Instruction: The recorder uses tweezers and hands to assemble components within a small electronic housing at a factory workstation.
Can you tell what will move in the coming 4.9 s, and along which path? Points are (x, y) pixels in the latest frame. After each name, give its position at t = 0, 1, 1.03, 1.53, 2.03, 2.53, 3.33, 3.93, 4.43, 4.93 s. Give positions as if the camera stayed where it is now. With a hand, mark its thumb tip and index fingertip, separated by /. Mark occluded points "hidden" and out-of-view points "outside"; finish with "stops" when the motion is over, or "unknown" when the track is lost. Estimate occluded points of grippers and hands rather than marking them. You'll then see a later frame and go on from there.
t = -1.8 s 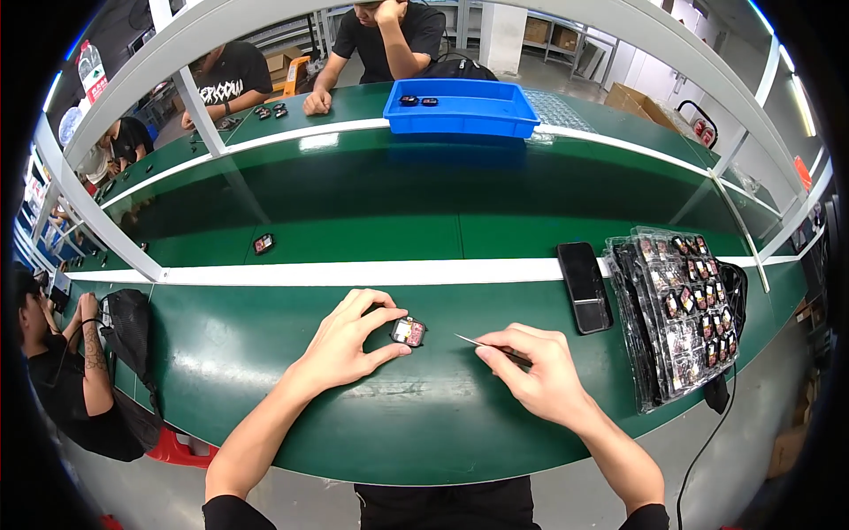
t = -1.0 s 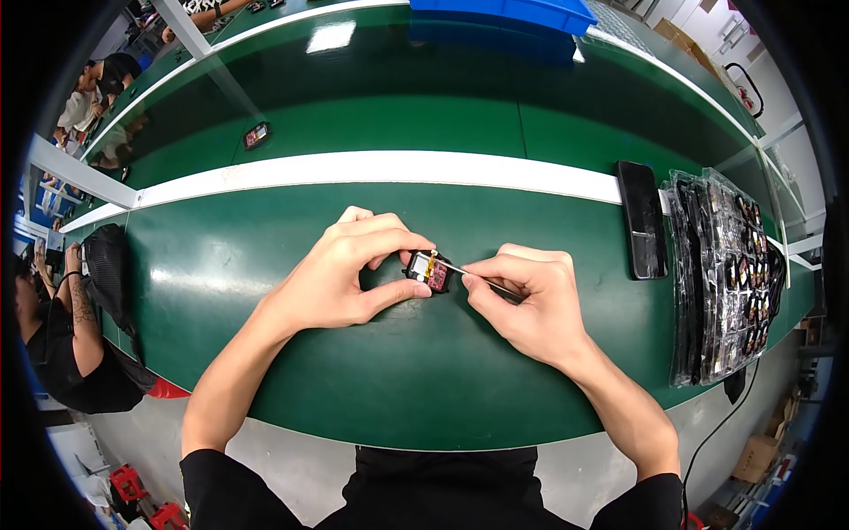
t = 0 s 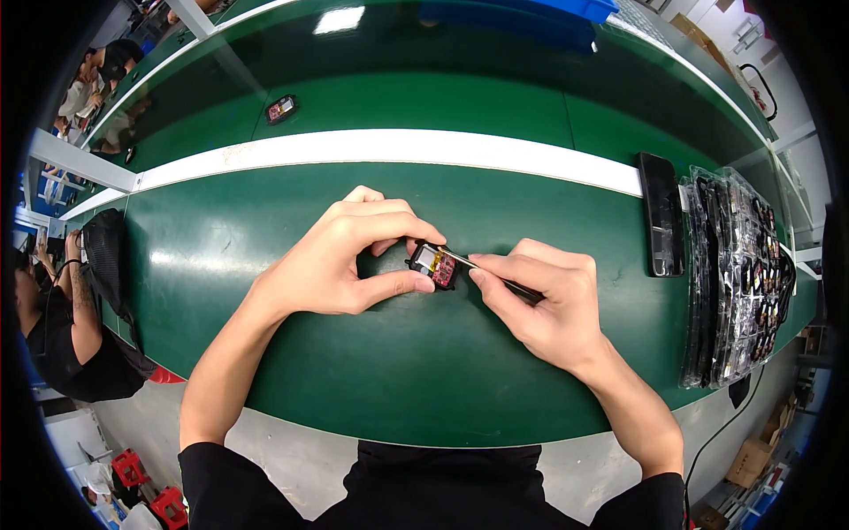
left hand: (418, 295)/(439, 248) (415, 296)/(434, 261) stops
right hand: (484, 274)/(478, 257) (480, 284)/(472, 271) (478, 285)/(471, 270) (481, 283)/(477, 275) (483, 285)/(478, 274) (483, 285)/(478, 274) (483, 285)/(481, 273) (478, 286)/(470, 272) (481, 292)/(475, 285) (482, 290)/(478, 280)

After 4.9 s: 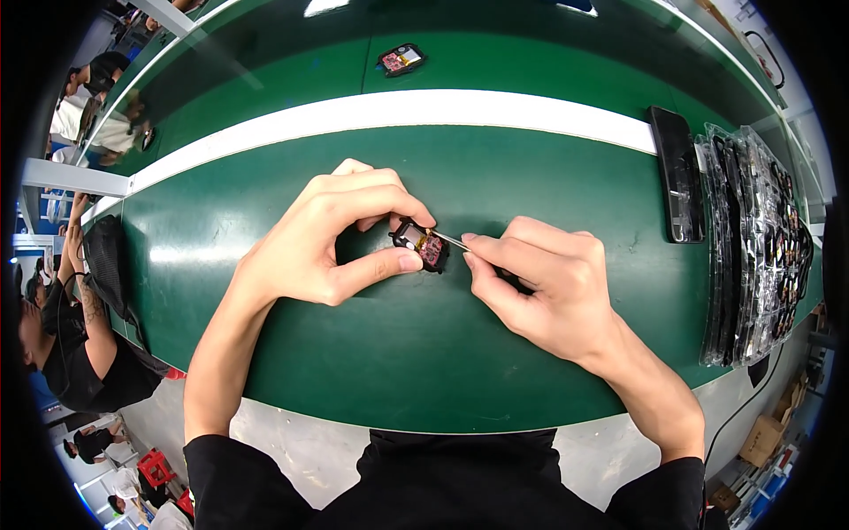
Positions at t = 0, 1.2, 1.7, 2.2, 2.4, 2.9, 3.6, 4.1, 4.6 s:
metal tweezers: (483, 256) (473, 256) (477, 257) (472, 256) (487, 265) (506, 224) (579, 280) (784, 204) (637, 234)
small black electronic housing: (421, 245) (420, 246) (422, 247) (419, 246) (416, 251) (422, 252) (546, 287) (775, 203) hidden
small black electronic housing: (401, 60) (401, 60) (401, 60) (401, 60) (401, 60) (401, 60) (401, 60) (533, 65) (477, 197)
left hand: (405, 270)/(426, 228) (404, 269)/(426, 230) (404, 271)/(424, 229) (401, 273)/(421, 232) (396, 284)/(416, 232) (413, 292)/(425, 235) (475, 136)/(489, 100) (542, 79)/(535, 46) (500, 210)/(502, 170)
right hand: (483, 262)/(478, 251) (477, 270)/(469, 252) (477, 263)/(478, 253) (472, 266)/(460, 249) (482, 268)/(475, 249) (496, 242)/(502, 220) (540, 310)/(574, 255) (773, 209)/(781, 212) (627, 238)/(615, 209)

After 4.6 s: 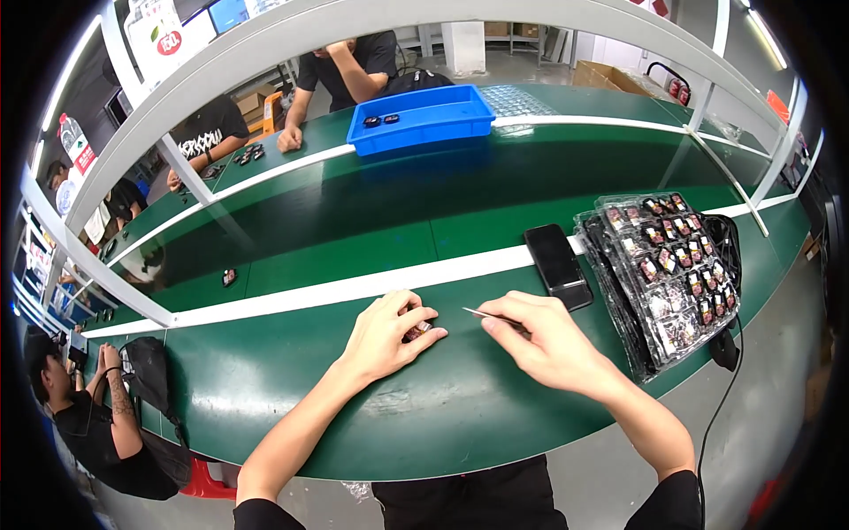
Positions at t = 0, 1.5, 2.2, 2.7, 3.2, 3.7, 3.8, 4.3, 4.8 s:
metal tweezers: (497, 319) (441, 352) (442, 350) (441, 351) (435, 350) (440, 357) stops
small black electronic housing: (417, 329) (391, 344) (391, 341) (389, 340) (390, 341) (388, 348) stops
left hand: (438, 335)/(434, 311) (404, 380)/(409, 343) (405, 378)/(404, 343) (405, 375)/(404, 341) (403, 377)/(405, 342) (393, 389)/(401, 353) (392, 388)/(401, 354) stops
right hand: (488, 323)/(482, 311) (434, 354)/(433, 352) (438, 354)/(432, 341) (439, 357)/(432, 343) (435, 356)/(425, 342) (434, 359)/(427, 350) (435, 360)/(426, 352) (434, 363)/(426, 355) (434, 366)/(428, 359)

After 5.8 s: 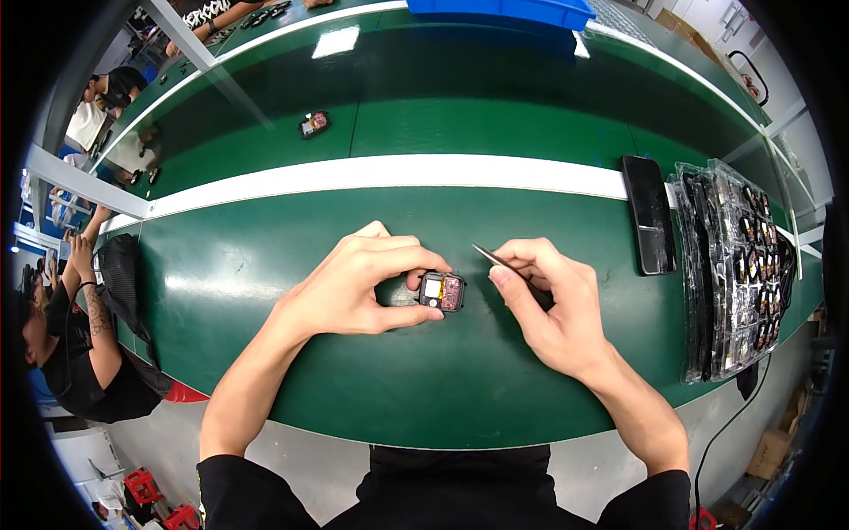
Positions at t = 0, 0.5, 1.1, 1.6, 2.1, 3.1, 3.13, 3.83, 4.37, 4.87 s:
metal tweezers: (505, 266) (486, 283) (765, 197) (728, 178) (511, 274) (495, 286) (496, 287) (489, 287) (495, 297) (495, 301)
small black electronic housing: (442, 291) (462, 294) (754, 194) hidden hidden hidden hidden hidden hidden hidden
small black electronic housing: (313, 125) (313, 125) (342, 120) (453, 291) (431, 282) (435, 277) (437, 277) (436, 276) (432, 288) (436, 291)
left hand: (431, 320)/(447, 274) (412, 296)/(426, 260) (349, 130)/(338, 96) (447, 284)/(456, 234) (438, 300)/(450, 251) (435, 313)/(450, 258) (436, 312)/(449, 258) (435, 310)/(445, 262) (421, 325)/(438, 277) (426, 327)/(434, 286)
right hand: (492, 280)/(499, 258) (459, 315)/(475, 275) (747, 199)/(758, 199) (726, 183)/(713, 175) (493, 275)/(488, 261) (486, 287)/(482, 277) (486, 288)/(482, 278) (486, 289)/(479, 271) (487, 298)/(478, 286) (485, 302)/(477, 291)

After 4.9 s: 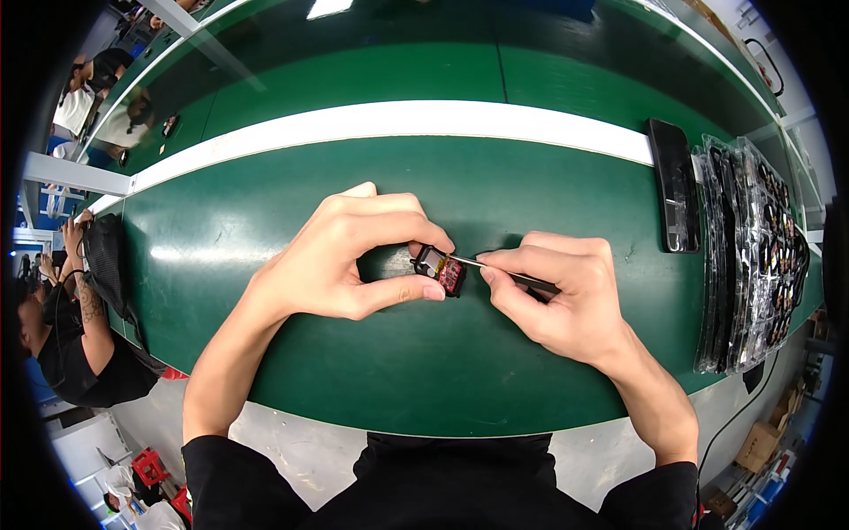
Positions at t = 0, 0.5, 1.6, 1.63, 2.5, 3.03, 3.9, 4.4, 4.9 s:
metal tweezers: (505, 273) (504, 274) (499, 286) (502, 284) (495, 266) (687, 279) (734, 270) (544, 209) (518, 237)
small black electronic housing: (439, 270) (434, 270) (431, 276) (430, 275) (464, 274) (668, 254) hidden hidden hidden
small black electronic housing: (170, 126) (170, 126) (170, 126) (170, 126) (170, 126) (216, 112) (455, 204) (462, 211) (446, 222)
left hand: (425, 301)/(435, 253) (422, 300)/(435, 253) (420, 304)/(429, 261) (419, 305)/(428, 260) (415, 257)/(446, 200) (220, 107)/(204, 90) (477, 227)/(475, 172) (463, 237)/(458, 186) (448, 254)/(446, 204)
right hand: (493, 273)/(485, 260) (495, 276)/(488, 266) (494, 288)/(488, 278) (497, 287)/(490, 278) (467, 296)/(477, 251) (650, 281)/(690, 239) (721, 270)/(716, 242) (535, 206)/(524, 198) (501, 235)/(500, 226)

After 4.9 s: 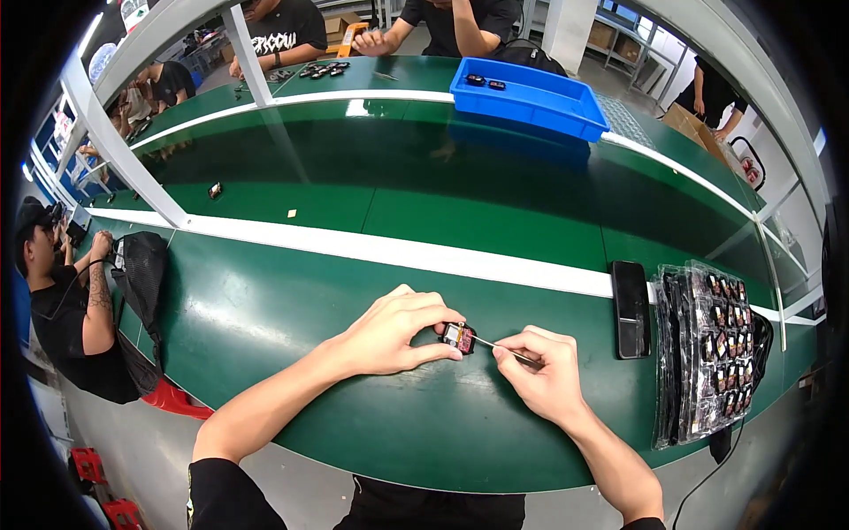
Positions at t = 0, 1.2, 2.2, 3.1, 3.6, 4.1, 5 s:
metal tweezers: (508, 352) (501, 345) (495, 356) (492, 358) (489, 359) (490, 360) (486, 348)
small black electronic housing: (458, 338) (463, 341) (453, 350) (454, 352) (455, 351) (454, 352) (467, 358)
left hand: (458, 360)/(460, 325) (460, 361)/(462, 326) (438, 369)/(458, 336) (443, 370)/(452, 346) (444, 369)/(451, 346) (444, 370)/(451, 346) (450, 380)/(474, 328)
right hand: (496, 350)/(497, 344) (491, 348)/(489, 336) (489, 354)/(484, 347) (484, 358)/(483, 352) (483, 358)/(479, 351) (482, 361)/(479, 355) (471, 378)/(484, 343)

